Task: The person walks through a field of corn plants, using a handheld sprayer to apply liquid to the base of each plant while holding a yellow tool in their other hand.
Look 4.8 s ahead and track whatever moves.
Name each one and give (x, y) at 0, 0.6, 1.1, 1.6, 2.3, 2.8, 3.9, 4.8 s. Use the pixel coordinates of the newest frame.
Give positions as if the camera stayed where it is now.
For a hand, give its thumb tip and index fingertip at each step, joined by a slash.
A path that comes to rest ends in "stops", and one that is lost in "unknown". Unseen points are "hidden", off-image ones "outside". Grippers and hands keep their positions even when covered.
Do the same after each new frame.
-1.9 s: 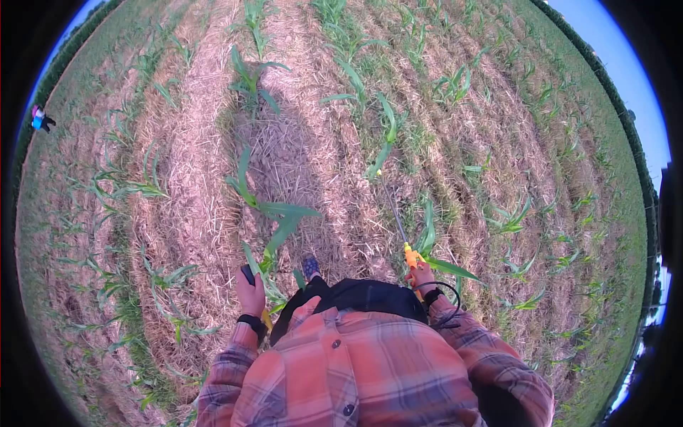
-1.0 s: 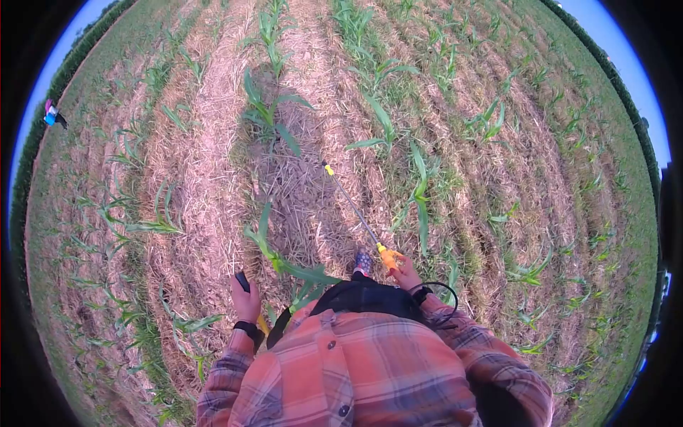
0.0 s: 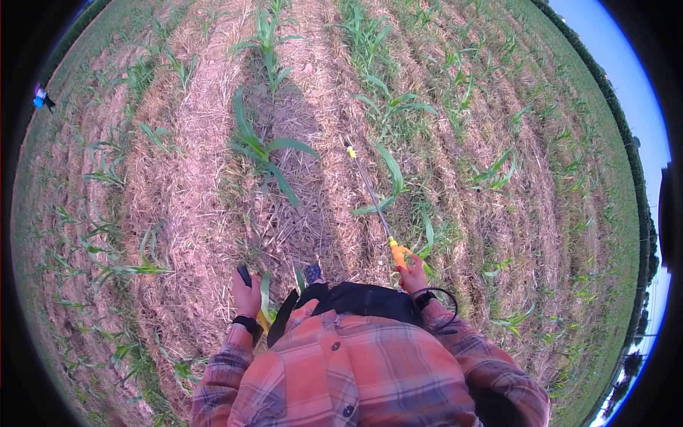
spray wand with orange handle: (377, 207) (329, 176) (370, 136) (402, 127) (355, 80) (344, 69) (360, 46) (330, 22)
yellow pump lever with black grip: (254, 298) (233, 266) (256, 199) (276, 157) (251, 102) (245, 86) (273, 38) (256, 18)
left hand: (255, 275)/(245, 271) (231, 244)/(221, 240) (256, 176)/(246, 173) (278, 137)/(268, 133) (255, 89)/(247, 86) (248, 75)/(241, 73) (276, 31)/(268, 30) (258, 14)/(251, 15)
right hand: (400, 267)/(412, 257) (366, 228)/(376, 214) (391, 182)/(403, 175) (413, 166)/(421, 161) (374, 111)/(378, 109) (364, 97)/(372, 92) (373, 62)/(380, 64) (345, 31)/(348, 33)

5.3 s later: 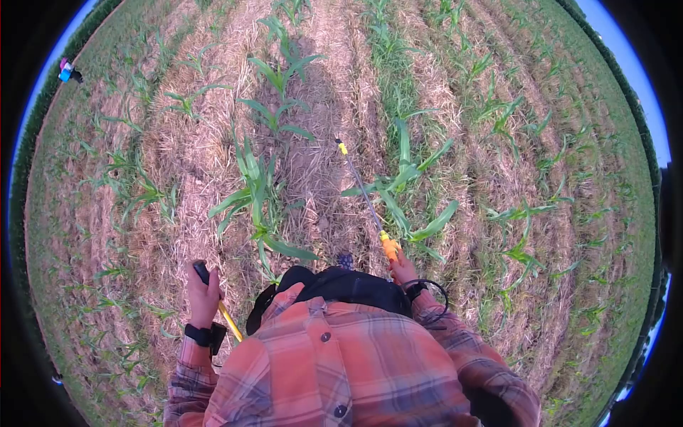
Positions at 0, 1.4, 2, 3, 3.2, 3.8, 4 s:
spray wand with orange handle: (370, 206) (352, 125) (370, 96) (370, 59) (363, 51) (356, 42) (362, 35)
yellow pump lever with black grip: (219, 302) (221, 178) (226, 93) (243, 43) (245, 51) (265, 56) (268, 7)
left hand: (213, 271)/(205, 266) (227, 156)/(223, 156) (229, 76)/(225, 76) (248, 34)/(244, 35) (250, 39)/(246, 41) (267, 46)/(262, 47) (270, 2)/(266, 1)
right hand: (390, 260)/(395, 249) (366, 169)/(383, 166) (388, 132)/(399, 133) (383, 83)/(396, 86) (376, 73)/(388, 76) (371, 60)/(384, 63) (378, 53)/(389, 56)

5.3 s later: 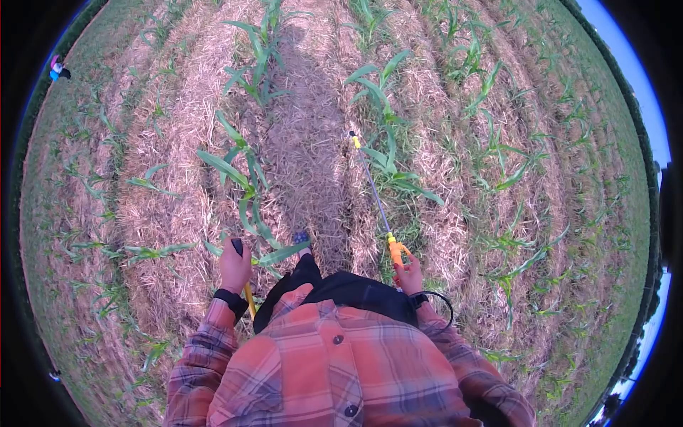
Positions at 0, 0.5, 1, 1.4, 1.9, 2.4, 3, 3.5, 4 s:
spray wand with orange handle: (379, 204) (382, 177) (343, 143) (321, 125) (357, 86) (371, 66) (320, 43) (347, 26) (372, 23)
yellow pump lever with black grip: (245, 281) (221, 255) (203, 232) (205, 211) (226, 146) (228, 113) (208, 84) (234, 36) (256, 20)
left hand: (246, 245)/(237, 241) (221, 221)/(215, 221) (202, 202)/(197, 203) (200, 182)/(195, 183) (227, 119)/(221, 119) (229, 93)/(224, 94) (212, 68)/(208, 71) (237, 23)/(233, 26) (260, 10)/(256, 12)
right hand: (395, 264)/(409, 255) (391, 235)/(403, 225) (362, 198)/(373, 190) (350, 169)/(360, 161) (380, 126)/(386, 123) (386, 101)/(390, 102) (338, 64)/(354, 65) (360, 45)/(370, 48) (382, 42)/(392, 47)

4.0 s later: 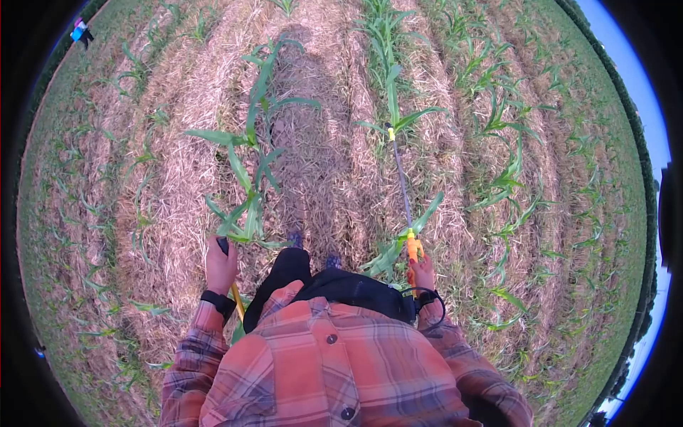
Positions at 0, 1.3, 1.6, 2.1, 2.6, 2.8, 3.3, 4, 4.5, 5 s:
spray wand with orange handle: (404, 199) (342, 107) (346, 91) (372, 72) (362, 61) (350, 53) (331, 41) (355, 18) (370, 13) outside
yellow pump lever with black grip: (233, 282) (202, 178) (211, 146) (246, 103) (246, 83) (237, 77) (228, 67) (266, 20) (273, 12) (256, 9)
left hand: (231, 243)/(225, 242) (205, 148)/(200, 150) (213, 118)/(208, 120) (251, 80)/(244, 80) (251, 64)/(246, 66) (242, 59)/(236, 61) (233, 53)/(229, 55) (268, 10)/(262, 12) (276, 3)/(271, 5) (258, 2)/(254, 4)
right hand: (411, 260)/(422, 253) (359, 156)/(377, 152) (364, 133)/(376, 131) (390, 110)/(398, 110) (381, 93)/(388, 93) (371, 80)/(380, 81) (352, 62)/(364, 63) (373, 38)/(380, 40) (383, 29)/(390, 35) (365, 8)/(366, 13)

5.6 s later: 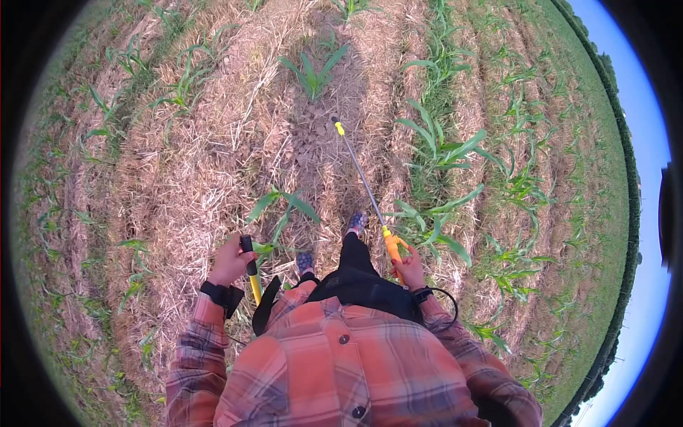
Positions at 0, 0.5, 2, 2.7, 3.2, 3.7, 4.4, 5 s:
spray wand with orange handle: (369, 193) (417, 158) (402, 60) (461, 59) (426, 20) (404, 7) (463, 22) outside
yellow pump lever with black grip: (252, 270) (307, 186) (328, 50) outside (352, 3) outside outside outside
left hand: (251, 255)/(247, 242) (310, 160)/(308, 140) (331, 38)/(329, 33) outside outside outside outside outside
right hand: (393, 261)/(408, 246) (426, 215)/(432, 209) (424, 92)/(418, 96) (465, 82)/(460, 85) (439, 39)/(436, 43) (423, 25)/(424, 30) (462, 32)/(459, 35) outside

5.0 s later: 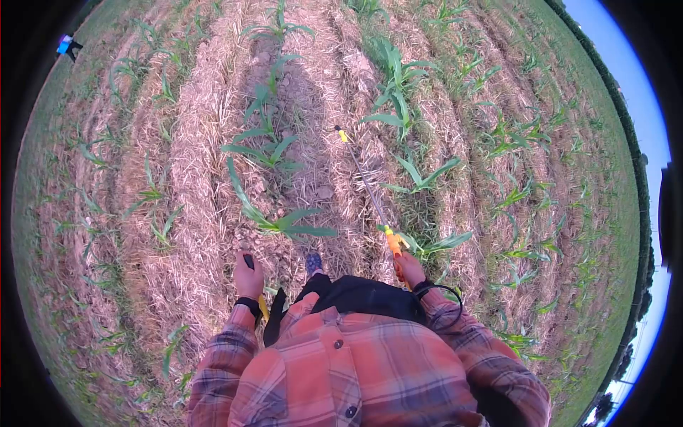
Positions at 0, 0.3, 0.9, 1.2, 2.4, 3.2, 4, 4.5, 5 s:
spray wand with orange handle: (371, 197) (329, 183) (373, 124) (412, 116) (319, 49) (375, 25) (360, 9) outside outside
yellow pump lever with black grip: (257, 288) (219, 295) (264, 179) (280, 145) (227, 70) (279, 15) (269, 1) outside outside
left hand: (254, 260)/(248, 256) (214, 260)/(206, 255) (263, 151)/(258, 145) (281, 120)/(277, 113) (229, 57)/(225, 54) (279, 8)/(276, 5) outside outside outside
right hand: (397, 253)/(395, 259) (371, 237)/(371, 234) (396, 172)/(402, 172) (423, 159)/(433, 161) (346, 70)/(357, 73) (387, 44)/(392, 49) (371, 21)/(379, 28) (349, 3)/(356, 8) outside/(353, 2)

